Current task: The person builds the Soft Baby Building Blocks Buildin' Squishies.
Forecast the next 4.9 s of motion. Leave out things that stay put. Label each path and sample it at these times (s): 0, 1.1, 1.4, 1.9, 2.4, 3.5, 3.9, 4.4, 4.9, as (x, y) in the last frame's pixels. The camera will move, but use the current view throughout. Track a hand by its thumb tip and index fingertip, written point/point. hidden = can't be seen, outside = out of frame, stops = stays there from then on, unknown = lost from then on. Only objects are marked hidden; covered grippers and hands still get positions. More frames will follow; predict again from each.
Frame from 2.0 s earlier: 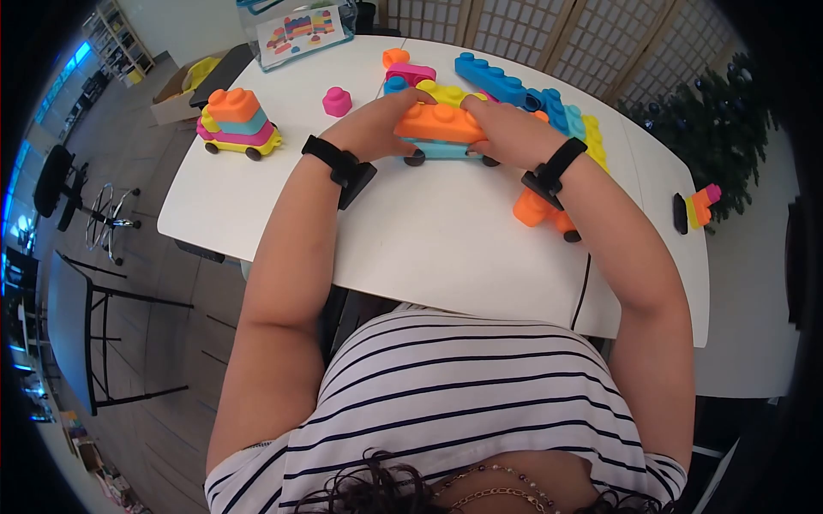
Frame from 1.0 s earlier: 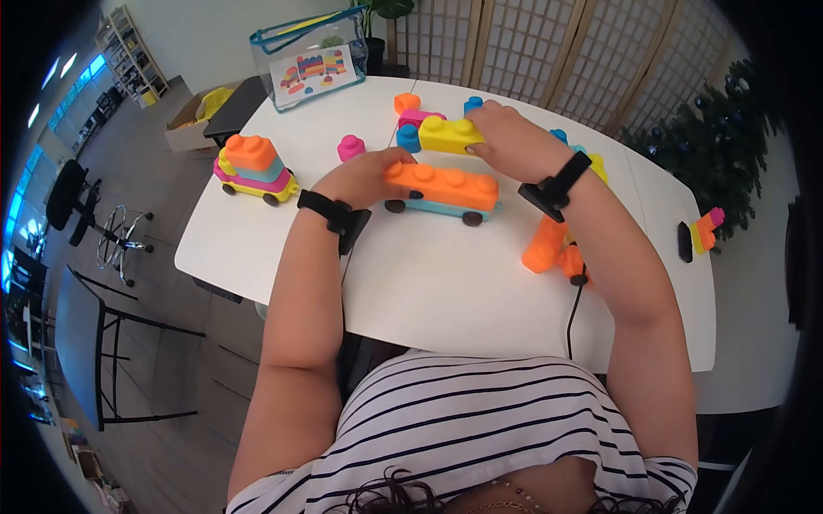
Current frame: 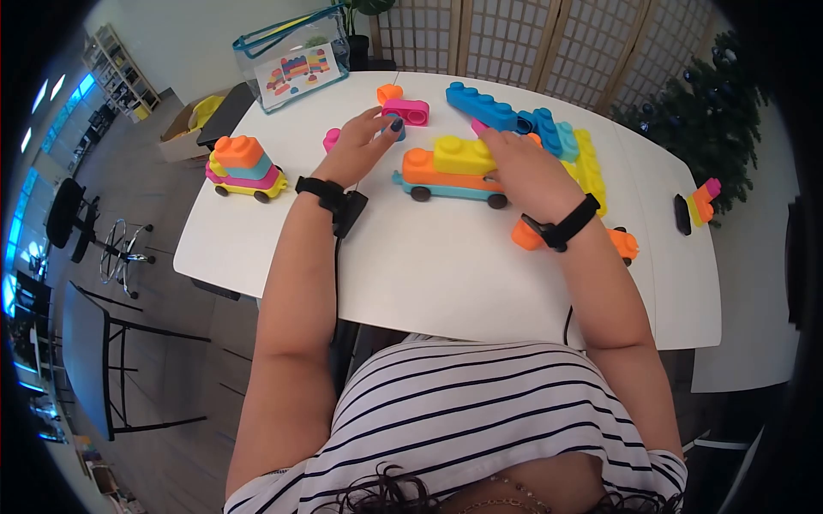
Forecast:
light blue wheeled base: (453, 193) (466, 192) (464, 192) (466, 195) (442, 215) (437, 203) stops
orange four-stud block: (447, 173) (466, 180) (462, 180) (463, 181) (440, 202) (439, 193) stops
yellow three-stud block: (464, 155) (470, 155) (470, 156) (473, 157) (448, 177) (458, 170) (459, 177) (461, 172) (465, 173)
small blue block: (396, 127) (422, 152) (424, 152) (423, 156) (388, 186) (393, 161) (393, 163) hidden hidden
pink two-stud block: (408, 112) (408, 112) (408, 112) (408, 112) (408, 112) (409, 103) (408, 142) (402, 150) (409, 150)
left hand: (402, 134)/(401, 119) (423, 172)/(440, 135) (427, 159)/(433, 122) (349, 136)/(340, 114) (343, 140)/(341, 120) (404, 176)/(402, 153) (409, 174)/(401, 157) stops
right hand: (498, 178)/(489, 138) (510, 167)/(488, 131) (507, 166)/(487, 129) (506, 173)/(492, 134) (465, 176)/(453, 145) (437, 129)/(446, 100) (434, 152)/(431, 138) (449, 108)/(439, 102) (492, 121)/(510, 112)

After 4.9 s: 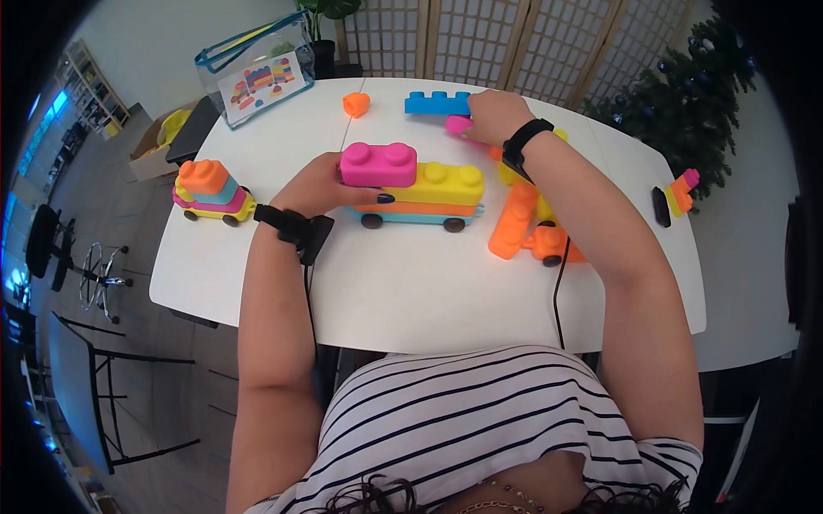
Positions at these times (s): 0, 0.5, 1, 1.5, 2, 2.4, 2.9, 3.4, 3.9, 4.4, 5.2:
light blue wheeled base: (413, 220) (414, 219) (413, 219) (410, 220) (412, 222) (417, 221) (432, 231) (424, 232) stops
orange four-stud block: (417, 208) (416, 208) (415, 209) (412, 208) (413, 211) (419, 212) (431, 220) (425, 222) stops
yellow three-stud block: (437, 185) (440, 184) (440, 185) (429, 194) (421, 199) (421, 199) (439, 207) stops
pink two-stud block: (378, 164) (380, 164) (380, 165) (378, 164) (380, 166) (385, 166) (405, 176) (391, 184) stops
pink two-stud block: (459, 126) (454, 142) (456, 122) (454, 165) (441, 175) (449, 174) (472, 179) (469, 186) stops
blue four-stud block: (438, 104) (441, 91) (441, 91) (441, 91) (441, 91) (441, 91) (441, 91) (441, 91) (427, 89) (438, 112) (402, 149)
left hand: (381, 197)/(371, 168) (383, 198)/(374, 170) (381, 198)/(373, 171) (380, 196)/(370, 171) (384, 197)/(375, 173) (391, 198)/(381, 166) (358, 144)/(351, 134) (360, 169)/(352, 152) (357, 155)/(337, 133) (355, 133)/(342, 121) (352, 146)/(344, 130)
right hand: (464, 127)/(482, 116) (460, 141)/(467, 125) (466, 139)/(461, 104) (460, 192)/(450, 143) (448, 204)/(454, 165) (443, 207)/(463, 174) (469, 216)/(480, 180) (456, 138)/(448, 125) (448, 104)/(432, 71) (463, 119)/(442, 93) (437, 172)/(390, 127)

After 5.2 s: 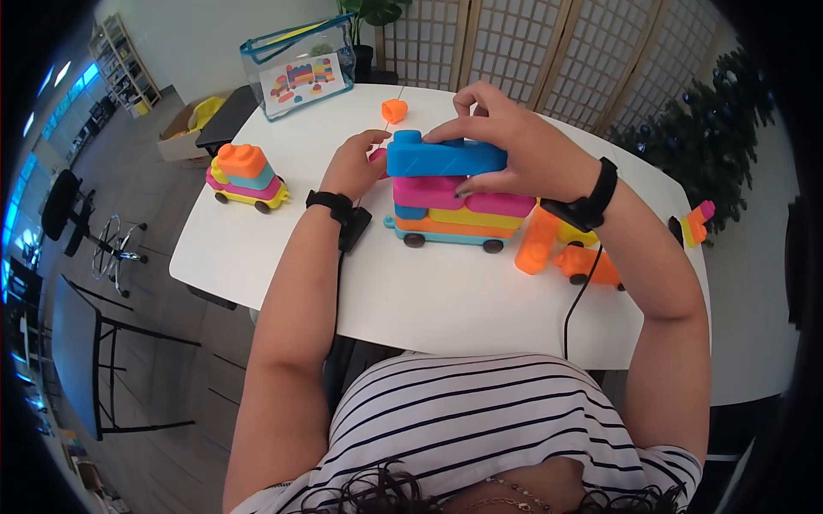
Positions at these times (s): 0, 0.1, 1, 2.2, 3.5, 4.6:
light blue wheeled base: (453, 239) (453, 239) (458, 239) (457, 240) (367, 199) (309, 176)
orange four-stud block: (454, 229) (454, 229) (460, 229) (459, 229) (362, 189) (305, 165)
yellow three-stud block: (473, 218) (473, 218) (480, 219) (477, 219) (364, 176) (306, 154)
pink two-stud block: (427, 193) (427, 193) (443, 200) (450, 203) hidden (265, 134)
pink two-stud block: (500, 203) (500, 203) (503, 209) (494, 209) (364, 162) (302, 140)
blue four-stud block: (445, 157) (445, 160) (477, 175) (458, 182) (341, 131) (282, 119)
small orange block: (536, 162) (536, 162) (536, 162) (418, 147) (281, 98) (246, 97)
orange wheeled base: (590, 267) (590, 267) (590, 267) (590, 267) (582, 264) (477, 269)
left hand: (392, 151)/(384, 134) (398, 129)/(392, 115) (439, 191)/(446, 147) (440, 191)/(440, 155) (376, 124)/(364, 102) (401, 175)/(408, 154)
right hand: (475, 182)/(437, 135) (470, 194)/(438, 143) (520, 115)/(509, 87) (435, 143)/(429, 119) (591, 283)/(599, 263) (480, 231)/(478, 203)

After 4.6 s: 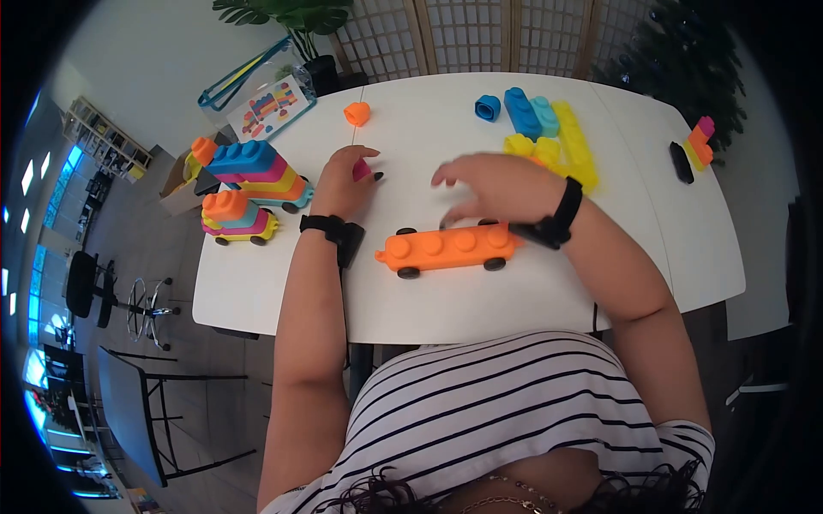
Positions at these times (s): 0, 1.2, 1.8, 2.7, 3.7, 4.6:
orange wheeled base: (449, 248) (449, 248) (449, 248) (441, 216) (435, 210) (433, 216)
blue three-stud block: (522, 113) (429, 232) (418, 243) (418, 196) stops
small yellow block: (518, 146) (518, 146) (518, 146) (499, 139) (475, 187) (477, 191)
orange three-stud block: (518, 205) (518, 205) (518, 205) (518, 205) (518, 205) (521, 179)
left hand: (372, 174)/(373, 152) (382, 161)/(383, 137) (388, 160)/(386, 139) (400, 199)/(409, 178) (403, 189)/(409, 170) (390, 215)/(405, 164)
right hand: (453, 210)/(446, 182) (477, 228)/(455, 216) (465, 245)/(443, 241) (511, 147)/(494, 124) (480, 163)/(471, 172) (542, 183)/(513, 161)

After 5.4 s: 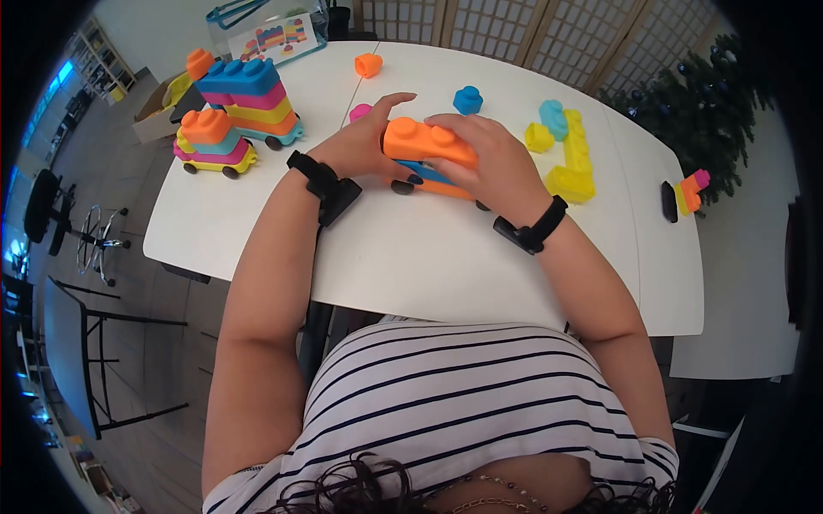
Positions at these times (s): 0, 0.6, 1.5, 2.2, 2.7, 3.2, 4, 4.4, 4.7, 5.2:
orange wheeled base: (437, 188) (445, 183) (436, 192) (481, 200) (434, 186) (442, 185) (430, 185) stops
blue three-stud block: (422, 171) (437, 170) (428, 182) (471, 187) (425, 173) (431, 175) (420, 172) stops
small yellow block: (488, 172) (494, 174) (485, 172) (528, 174) (481, 177) (484, 180) (482, 176) (482, 176) (482, 176) (491, 178)
orange three-stud block: (430, 143) (450, 145) (432, 157) (469, 168) (436, 145) (443, 150) (426, 151) stops
small orange block: (368, 66) (368, 66) (376, 66) (502, 155) (499, 154) (495, 155) (490, 153) (490, 153) (490, 153) (500, 154)
yellow two-stud block: (568, 185) (568, 185) (568, 185) (568, 185) (568, 185) (568, 185) (568, 185) (567, 172) (522, 107) (408, 116)
left hand: (408, 177)/(416, 97) (360, 55)/(364, 49) (384, 75)/(385, 66) (478, 167)/(492, 144) (425, 163)/(437, 128) (444, 135)/(445, 125) (376, 118)/(383, 97) (378, 123)/(380, 101) (350, 57)/(389, 60) (407, 101)/(415, 89)
right hand: (437, 159)/(436, 122) (479, 186)/(468, 125) (476, 191)/(464, 148) (497, 177)/(516, 109) (503, 170)/(512, 127) (498, 170)/(500, 133) (578, 146)/(591, 132) (563, 195)/(556, 151) (534, 109)/(553, 85) (428, 138)/(468, 129)

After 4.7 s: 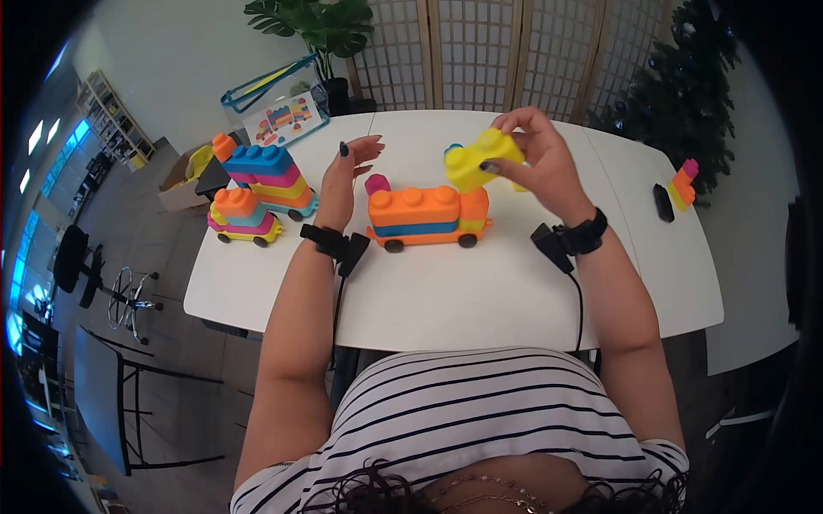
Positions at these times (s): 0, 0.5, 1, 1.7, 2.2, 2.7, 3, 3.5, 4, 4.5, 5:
orange wheeled base: (430, 238) (430, 238) (445, 238) (452, 235) (447, 238) (448, 243) (443, 243) (439, 229) stops
blue three-stud block: (415, 229) (415, 229) (432, 229) (439, 226) (434, 229) (436, 232) (432, 231) (426, 219) (424, 219) (427, 220) (431, 220)
small yellow block: (472, 224) (480, 223) (488, 223) (495, 223) (490, 223) (492, 238) (487, 238) (478, 215) (478, 213) (480, 216) (486, 216)
orange three-stud block: (414, 207) (414, 207) (434, 212) (442, 213) (437, 217) (441, 220) (437, 218) (429, 207) stops
small orange block: (473, 203) (482, 202) (491, 201) (496, 197) (492, 203) (497, 216) (491, 216) (480, 204) (480, 202) (482, 204) (489, 203)
yellow two-stud block: (482, 159) (398, 183) (410, 187) (419, 186) (418, 188) (421, 194) (415, 191) (406, 184) (406, 184) (408, 185) (414, 185)
small yellow block: (525, 177) (525, 177) (521, 179) (467, 189) (465, 187) (469, 198) (462, 196) (452, 180) (452, 179) (455, 181) (463, 182)
small blue block: (451, 150) (451, 150) (451, 150) (451, 150) (451, 150) (451, 150) (467, 159) (487, 183) (483, 178) (485, 178) (493, 185)
yellow four-stud block: (564, 168) (564, 168) (564, 168) (564, 168) (564, 168) (564, 168) (564, 168) (564, 168) (564, 168) (562, 177) (457, 148)
left hand: (345, 141)/(378, 137) (395, 172)/(401, 160) (412, 178)/(411, 171) (421, 181)/(419, 170) (422, 180)/(420, 168) (424, 188)/(425, 176) (417, 187)/(418, 174) (410, 175)/(409, 164) (410, 174)/(409, 163) (411, 176)/(412, 165) (418, 190)/(415, 164)
right hand: (489, 160)/(502, 134) (415, 199)/(444, 187) (516, 178)/(515, 154) (485, 198)/(464, 169) (472, 200)/(457, 178) (467, 155)/(450, 139) (474, 164)/(459, 154) (495, 194)/(482, 170) (488, 195)/(467, 163) (557, 179)/(573, 164) (490, 163)/(470, 131)

